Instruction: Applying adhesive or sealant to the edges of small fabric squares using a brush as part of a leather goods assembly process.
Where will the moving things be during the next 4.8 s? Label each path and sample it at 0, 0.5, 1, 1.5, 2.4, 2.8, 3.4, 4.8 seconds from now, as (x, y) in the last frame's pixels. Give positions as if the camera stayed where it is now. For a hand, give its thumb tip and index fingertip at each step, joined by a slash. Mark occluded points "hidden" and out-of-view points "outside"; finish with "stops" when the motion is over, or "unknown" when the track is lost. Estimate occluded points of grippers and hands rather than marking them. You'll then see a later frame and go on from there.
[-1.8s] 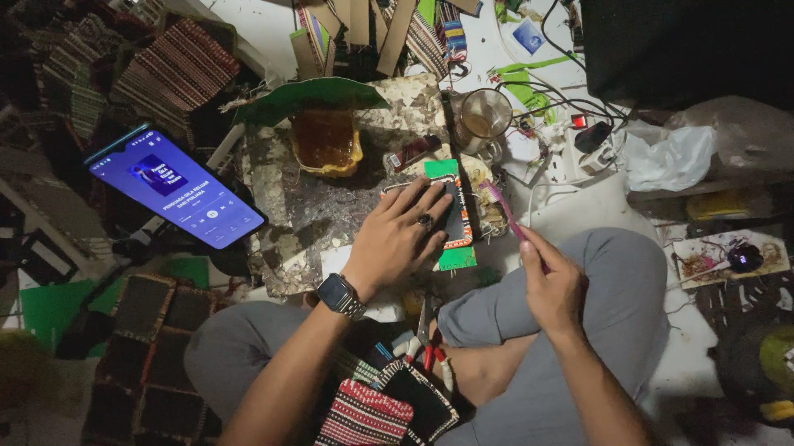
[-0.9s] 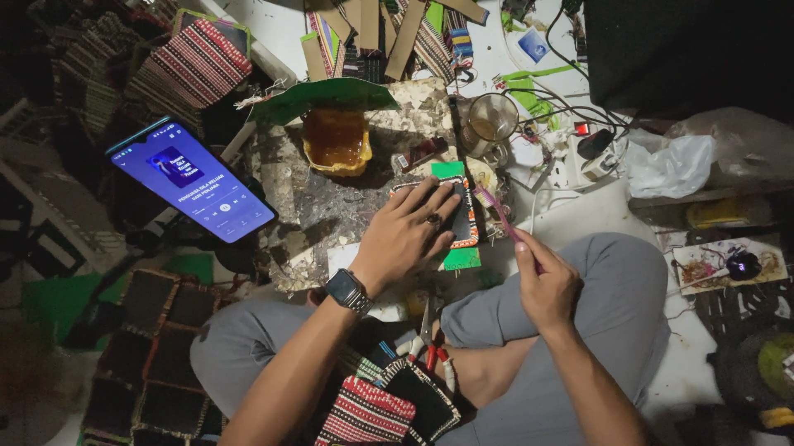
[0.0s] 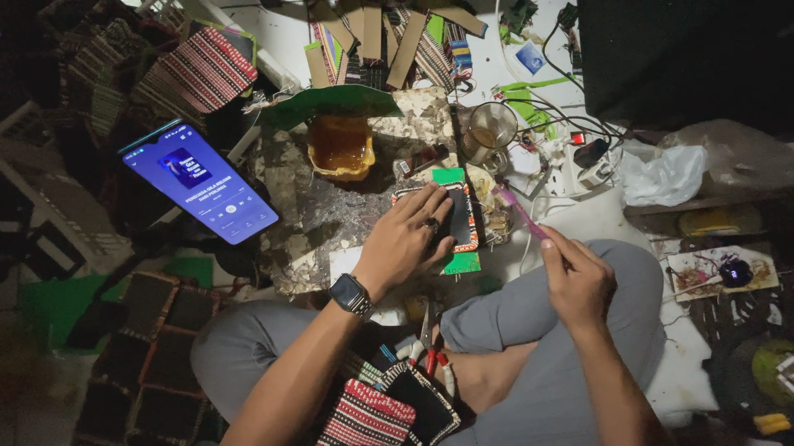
pink toothbrush: (530, 224) (527, 238) (516, 249) (522, 256) (366, 148) (397, 154) (526, 137) (508, 200)
left hand: (450, 238)/(449, 202) (450, 238)/(449, 201) (450, 237)/(449, 200) (448, 238)/(448, 200) (448, 235)/(439, 226) (449, 236)/(445, 208) (452, 237)/(449, 197) (448, 237)/(448, 199)
right hand: (548, 238)/(539, 224) (546, 249)/(538, 235) (535, 257)/(524, 244) (542, 262)/(530, 252) (383, 155)/(376, 151) (426, 163)/(412, 155) (563, 160)/(551, 142) (523, 210)/(516, 200)

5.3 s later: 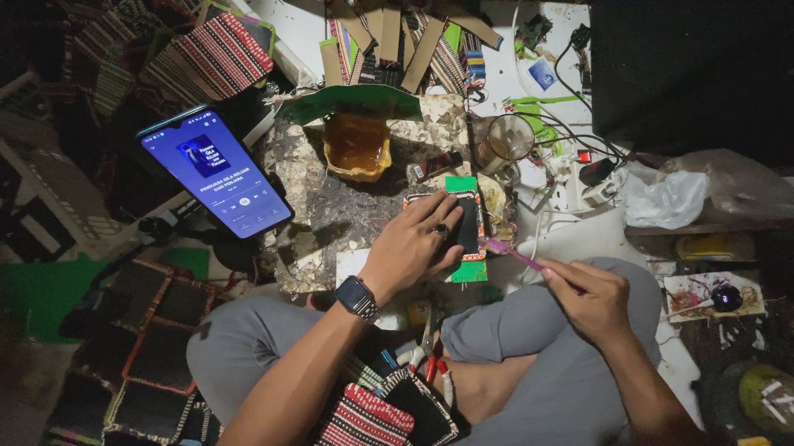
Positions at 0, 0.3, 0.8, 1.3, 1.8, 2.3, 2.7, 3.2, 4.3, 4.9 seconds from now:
pink toothbrush: (526, 260) (528, 253) (519, 280) (514, 284) (524, 261) (516, 227) (510, 219) (509, 216) (521, 233) (519, 281)
right hand: (545, 269)/(536, 256) (549, 261)/(541, 249) (542, 290)/(533, 278) (535, 296)/(528, 282) (543, 277)/(539, 263) (532, 240)/(528, 228) (530, 234)/(525, 224) (525, 228)/(520, 216) (539, 246)/(532, 234) (542, 290)/(535, 279)

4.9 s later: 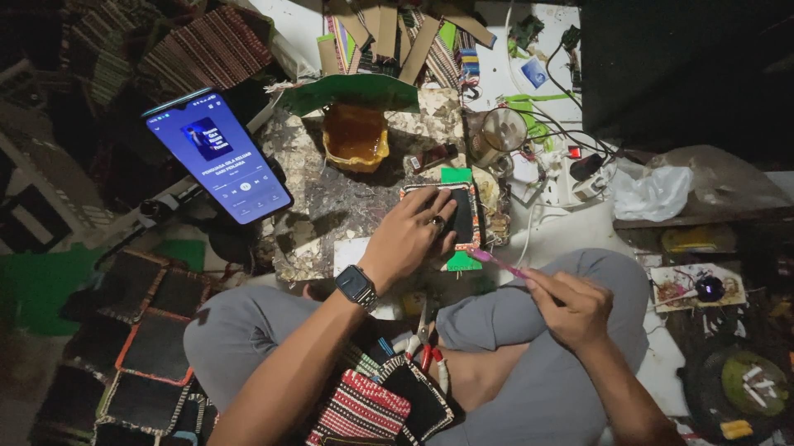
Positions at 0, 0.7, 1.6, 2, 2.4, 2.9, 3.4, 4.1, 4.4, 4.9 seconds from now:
pink toothbrush: (511, 270) (553, 250) (543, 230) (415, 161) (381, 141) (419, 155) (523, 162) (512, 214) (509, 210) (525, 226)
black fabric square with orange patterned trim: (442, 219) (427, 227) (445, 218) (447, 219) (449, 225) (448, 219) stops
left hand: (448, 232)/(449, 206) (410, 239)/(418, 222) (464, 242)/(466, 207) (460, 240)/(453, 222) (458, 250)/(447, 230) (459, 239)/(450, 217) (452, 237)/(462, 203) stops
right hand: (533, 279)/(526, 268) (566, 265)/(564, 252) (556, 247)/(554, 232) (435, 176)/(426, 165) (392, 144)/(389, 144) (443, 170)/(430, 154) (541, 179)/(536, 162) (533, 227)/(526, 216) (525, 225)/(521, 213) (543, 242)/(537, 227)

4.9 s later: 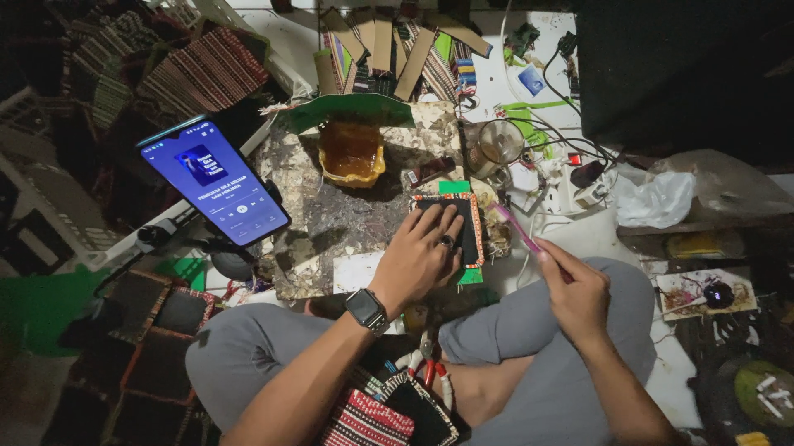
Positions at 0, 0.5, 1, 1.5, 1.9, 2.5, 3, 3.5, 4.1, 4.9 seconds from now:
pink toothbrush: (526, 239) (529, 221) (518, 217) (504, 235) (533, 260) (498, 264) (492, 255) (508, 242) (516, 254) (520, 255)
right hand: (544, 255)/(538, 239) (550, 239)/(546, 232) (534, 240)/(524, 223) (522, 256)/(508, 236) (553, 279)/(539, 258) (504, 287)/(503, 261) (499, 281)/(494, 249) (522, 261)/(512, 239) (529, 283)/(525, 259) (533, 268)/(524, 249)

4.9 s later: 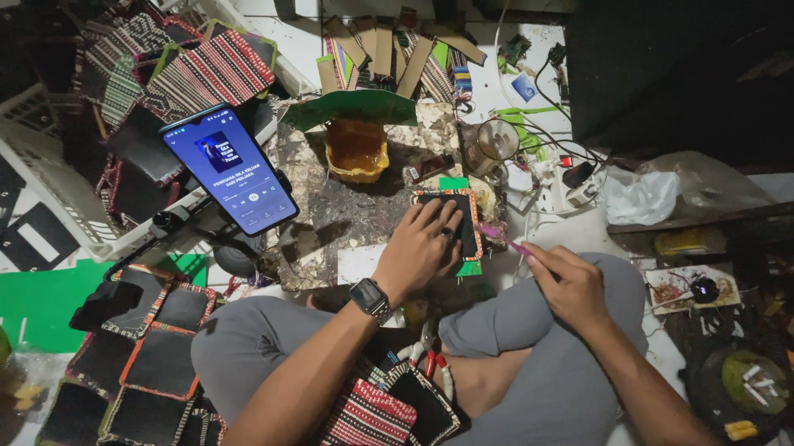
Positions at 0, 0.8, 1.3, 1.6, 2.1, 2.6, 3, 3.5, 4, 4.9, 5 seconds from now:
pink toothbrush: (517, 248) (516, 278) (517, 272) (510, 234) (522, 262) (547, 272) (542, 273) (541, 274) (543, 249) (387, 153) (402, 153)
black fabric square with orange patterned trim: (447, 227) (447, 227) (445, 227) (448, 227) (446, 226) (437, 239) (435, 246) (437, 230) (439, 225) stops
left hand: (458, 244)/(460, 213) (458, 244)/(460, 214) (457, 244)/(459, 214) (459, 244)/(460, 214) (458, 244)/(460, 213) (433, 248)/(437, 225) (432, 269)/(432, 264) (453, 252)/(450, 220) (461, 259)/(460, 221) (460, 263)/(447, 249) (461, 263)/(452, 233)
right hand: (529, 260)/(521, 243) (534, 290)/(524, 273) (533, 285)/(526, 268) (524, 247)/(519, 231) (534, 276)/(527, 259) (561, 288)/(555, 272) (555, 287)/(550, 271) (553, 285)/(548, 270) (555, 264)/(549, 247) (403, 160)/(397, 158) (422, 160)/(414, 155)

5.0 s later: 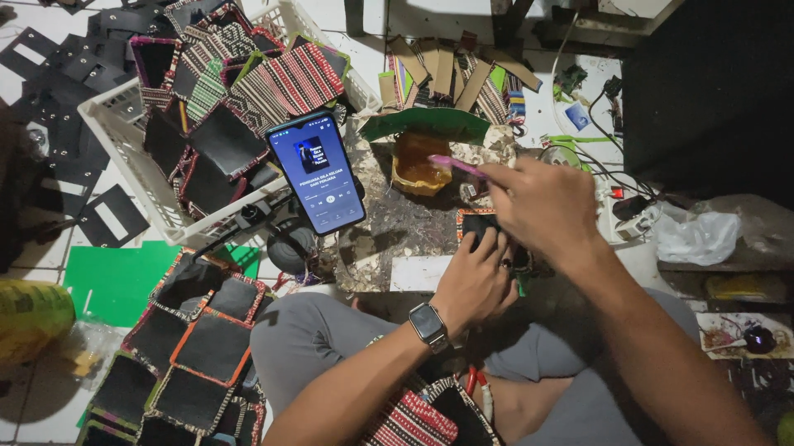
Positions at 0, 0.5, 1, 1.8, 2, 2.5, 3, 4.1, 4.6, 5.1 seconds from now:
pink toothbrush: (473, 171) (574, 202) (592, 272) (578, 281) (574, 268) (563, 242) (571, 266) (570, 295) (566, 295) (574, 292)
left hand: (514, 283)/(505, 253) (505, 269)/(515, 242) (502, 253)/(512, 237) (500, 264)/(513, 241) (502, 268)/(512, 241) (503, 267)/(512, 241) (498, 273)/(511, 244) (497, 260)/(512, 241) stops
right hand: (492, 179)/(484, 174) (590, 220)/(588, 199) (605, 285)/(601, 273) (597, 288)/(590, 275) (592, 276)/(584, 264) (576, 254)/(571, 241) (586, 275)/(578, 262) (583, 308)/(580, 294) (582, 311)/(576, 298) (586, 307)/(584, 292)

